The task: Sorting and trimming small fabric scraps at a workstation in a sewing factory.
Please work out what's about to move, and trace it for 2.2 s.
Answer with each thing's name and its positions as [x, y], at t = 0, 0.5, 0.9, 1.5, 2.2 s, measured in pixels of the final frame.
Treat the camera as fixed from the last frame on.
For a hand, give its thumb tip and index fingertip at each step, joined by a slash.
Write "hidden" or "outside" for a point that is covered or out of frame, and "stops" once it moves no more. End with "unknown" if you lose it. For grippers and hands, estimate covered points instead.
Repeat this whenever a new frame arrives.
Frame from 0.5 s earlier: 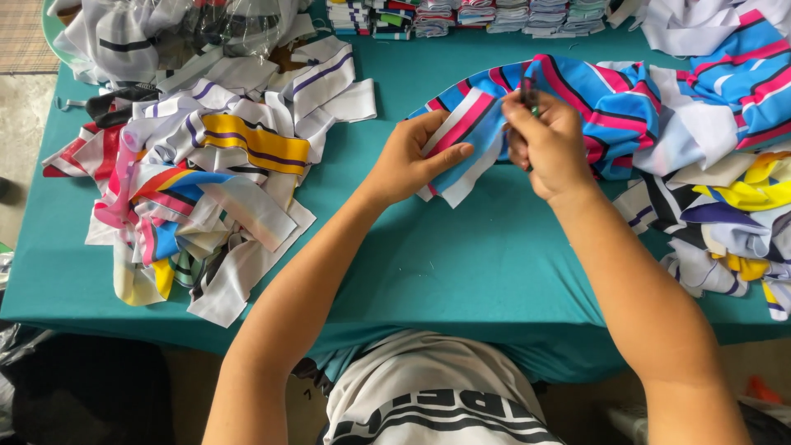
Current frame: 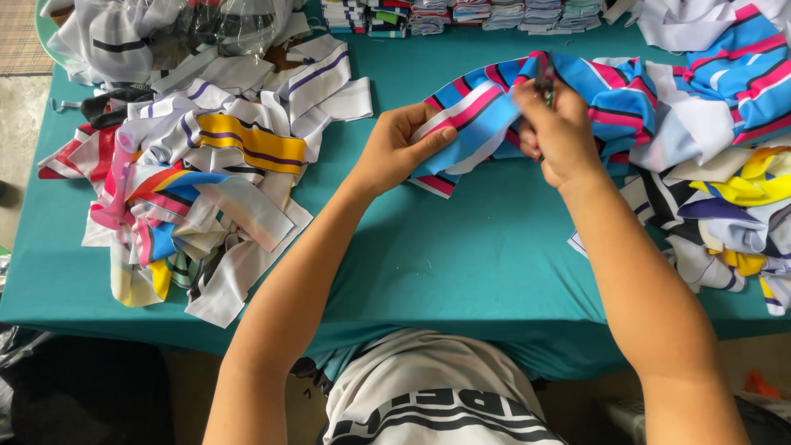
blue, pink and white fabric strip: [472, 124] [453, 148] [469, 125] [466, 108] [247, 41]
black thread snips: [545, 84] [495, 119] [528, 101] [545, 95] [546, 102]
left hand: [451, 134]/[454, 134] [467, 163]/[471, 117] [458, 159]/[462, 122] [426, 125]/[426, 90] [238, 71]/[238, 30]
right hand: [514, 89]/[522, 97] [461, 138]/[467, 134] [497, 99]/[504, 109] [518, 91]/[525, 103] [507, 99]/[513, 91]

